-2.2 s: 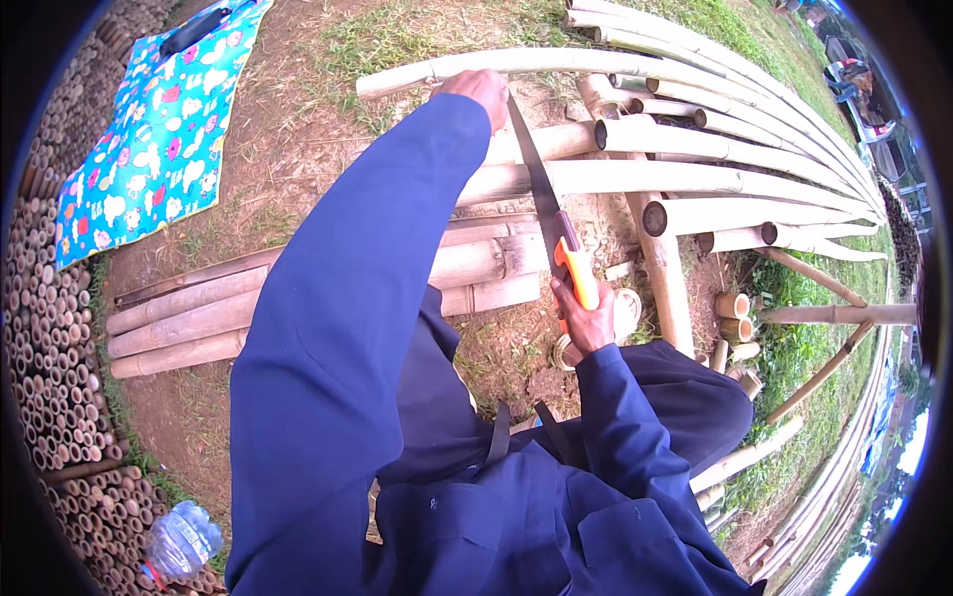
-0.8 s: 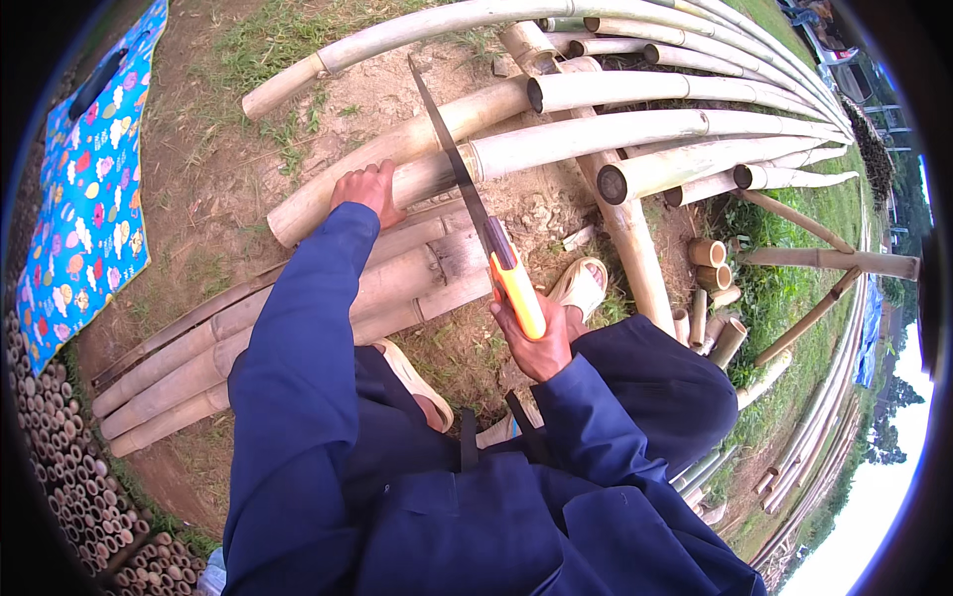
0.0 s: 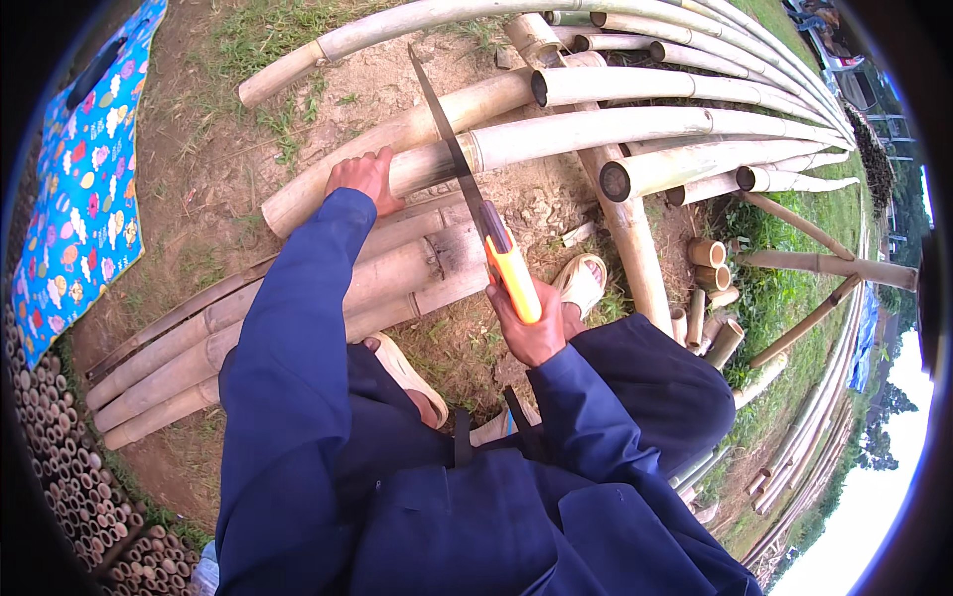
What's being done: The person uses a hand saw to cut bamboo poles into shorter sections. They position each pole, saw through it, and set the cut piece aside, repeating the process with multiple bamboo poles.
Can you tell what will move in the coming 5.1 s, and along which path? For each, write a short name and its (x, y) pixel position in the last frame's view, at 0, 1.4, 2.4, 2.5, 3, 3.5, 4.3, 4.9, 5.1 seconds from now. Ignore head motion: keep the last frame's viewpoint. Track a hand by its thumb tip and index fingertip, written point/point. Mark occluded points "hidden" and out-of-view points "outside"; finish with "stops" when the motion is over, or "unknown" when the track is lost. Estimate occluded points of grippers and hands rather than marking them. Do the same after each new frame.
hand saw with orange handle: (479, 206) (478, 219) (504, 291) (517, 322) (511, 302) (496, 250) (483, 249) (480, 239) (476, 242)
long pale bamboo pole: (610, 125) (610, 126) (604, 124) (599, 126) (597, 128) (612, 127) (612, 127) (687, 125) (686, 121)
thick tan bamboo pole: (410, 133) (410, 133) (410, 133) (410, 133) (410, 133) (410, 133) (384, 108) (392, 110) (392, 110)
left hand: (397, 203)/(382, 160) (394, 206)/(380, 165) (390, 211)/(376, 168) (391, 212)/(376, 171) (396, 215)/(378, 174) (301, 141)/(271, 157) (235, 161)/(248, 167) (413, 212)/(390, 152) (395, 203)/(377, 156)
right hand: (487, 290)/(498, 298) (490, 306)/(498, 310) (520, 390)/(525, 374) (527, 398)/(531, 375) (526, 385)/(527, 366) (512, 340)/(516, 333) (498, 342)/(502, 340) (491, 324)/(499, 321) (484, 325)/(494, 322)

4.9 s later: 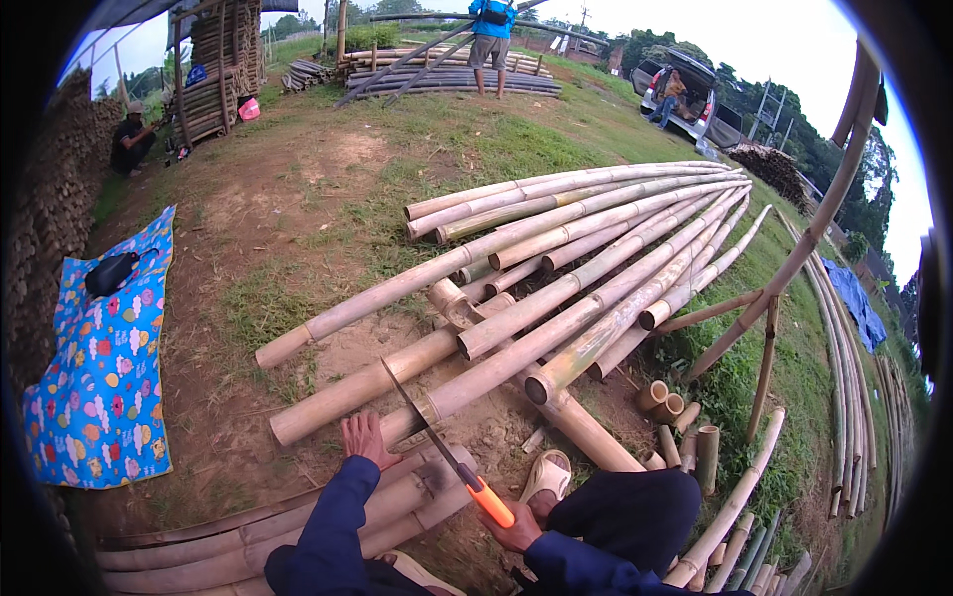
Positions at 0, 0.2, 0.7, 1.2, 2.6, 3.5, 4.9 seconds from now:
hand saw with orange handle: (453, 462) (450, 464) (440, 444) (438, 451) (446, 449) (457, 466) (502, 516)
long pale bamboo pole: (573, 319) (573, 316) (579, 314) (576, 314) (536, 347) (522, 359) (516, 361)
left hand: (402, 456)/(376, 414) (388, 451)/(367, 417) (391, 454)/(370, 427) (387, 455)/(366, 427) (394, 455)/(372, 428) (396, 456)/(375, 429) (390, 461)/(370, 435)
right hand: (478, 518)/(486, 516) (472, 519)/(482, 517) (459, 496)/(468, 495) (462, 509)/(469, 505) (470, 504)/(476, 501) (487, 521)/(490, 516) (537, 565)/(535, 556)

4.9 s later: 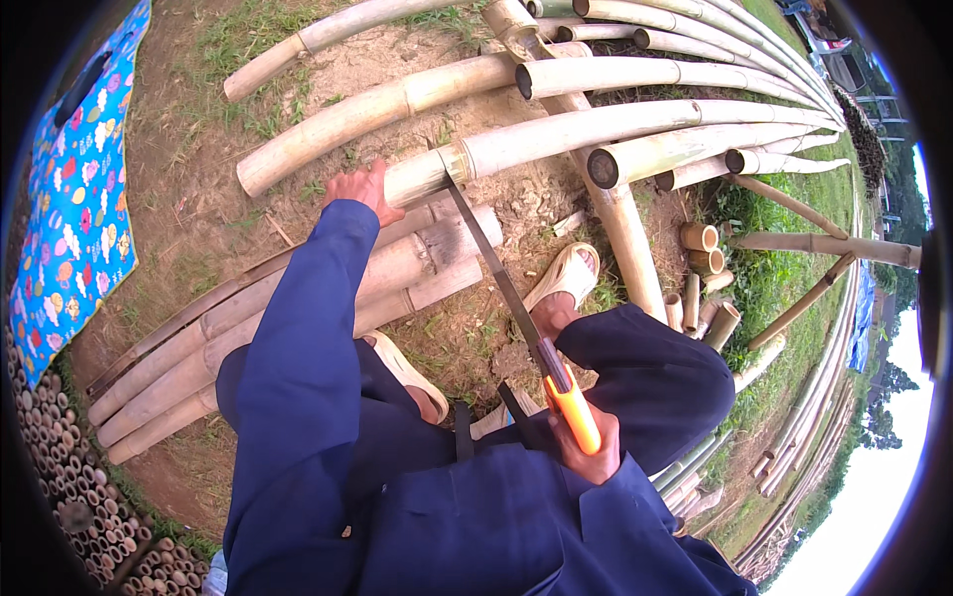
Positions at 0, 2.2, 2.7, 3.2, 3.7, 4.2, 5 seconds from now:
hand saw with orange handle: (529, 328) (491, 257) (495, 253) (497, 268) (495, 275) (505, 278) (514, 315)
long pale bamboo pole: (608, 122) (714, 157) (728, 150) (720, 130) (715, 125) (712, 121) (708, 116)
left hand: (393, 210)/(373, 173) (339, 135)/(333, 113) (378, 194)/(347, 143) (392, 205)/(362, 152) (391, 208)/(364, 167) stops
right hand: (553, 412)/(554, 398) (501, 332)/(513, 307) (497, 334)/(509, 313) (502, 353)/(513, 334) (500, 367)/(513, 345) (509, 361)/(521, 344) (524, 391)/(531, 375)

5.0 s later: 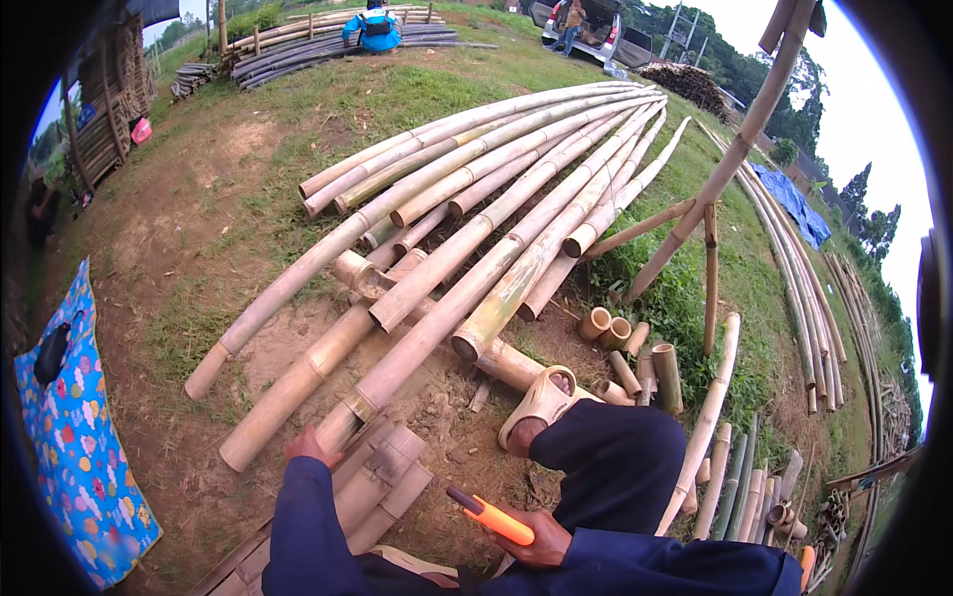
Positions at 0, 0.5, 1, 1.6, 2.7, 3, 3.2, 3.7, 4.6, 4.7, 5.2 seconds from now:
hand saw with orange handle: (447, 490) (403, 458) stops
long pale bamboo pole: (493, 265) (519, 263) (524, 259) (519, 262) (517, 261) stops
right hand: (484, 535)/(487, 522) (431, 509)/(434, 495) (429, 512)/(429, 492) (432, 512)/(432, 493) (433, 512)/(435, 495) (433, 512)/(439, 498) stops

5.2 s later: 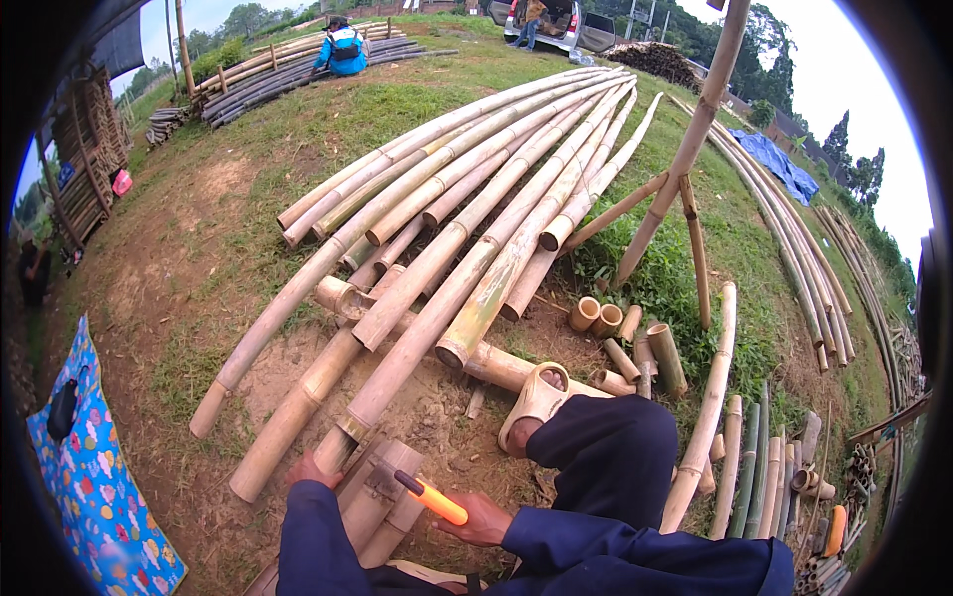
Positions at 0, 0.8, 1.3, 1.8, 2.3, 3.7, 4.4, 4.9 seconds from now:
hand saw with orange handle: (396, 474) (395, 474) (396, 475) (400, 475) (396, 468) (448, 495) (458, 504) (447, 497)
long pale bamboo pole: (471, 265) (471, 265) (471, 266) (472, 267) (470, 268) (432, 319) stops
right hand: (432, 524)/(438, 510) (434, 524)/(441, 511) (433, 524)/(439, 510) (436, 525)/(444, 510) (434, 517)/(442, 505) (490, 534)/(488, 524) (499, 540)/(490, 525) (491, 534)/(486, 523)

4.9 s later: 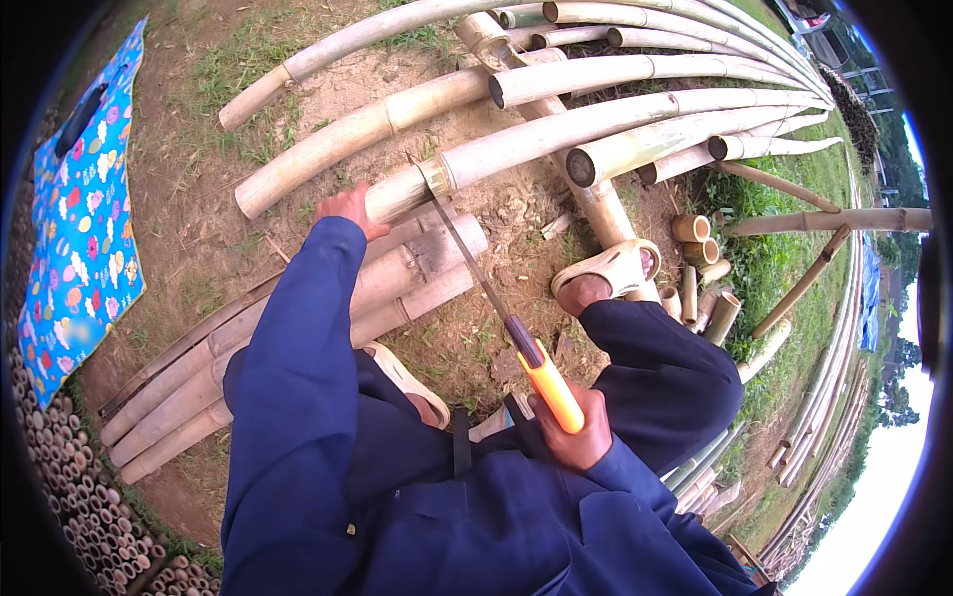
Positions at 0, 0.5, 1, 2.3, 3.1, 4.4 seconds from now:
hand saw with orange handle: (506, 316) (490, 273) (479, 265) (503, 313) (473, 270) (484, 283)
long pale bamboo pole: (584, 124) (593, 122) (595, 121) (587, 121) (588, 119) (637, 111)
right hand: (527, 388)/(529, 371) (521, 372)/(526, 363) (507, 360)/(518, 360) (528, 394)/(529, 382) (507, 363)/(512, 353) (511, 375)/(514, 361)

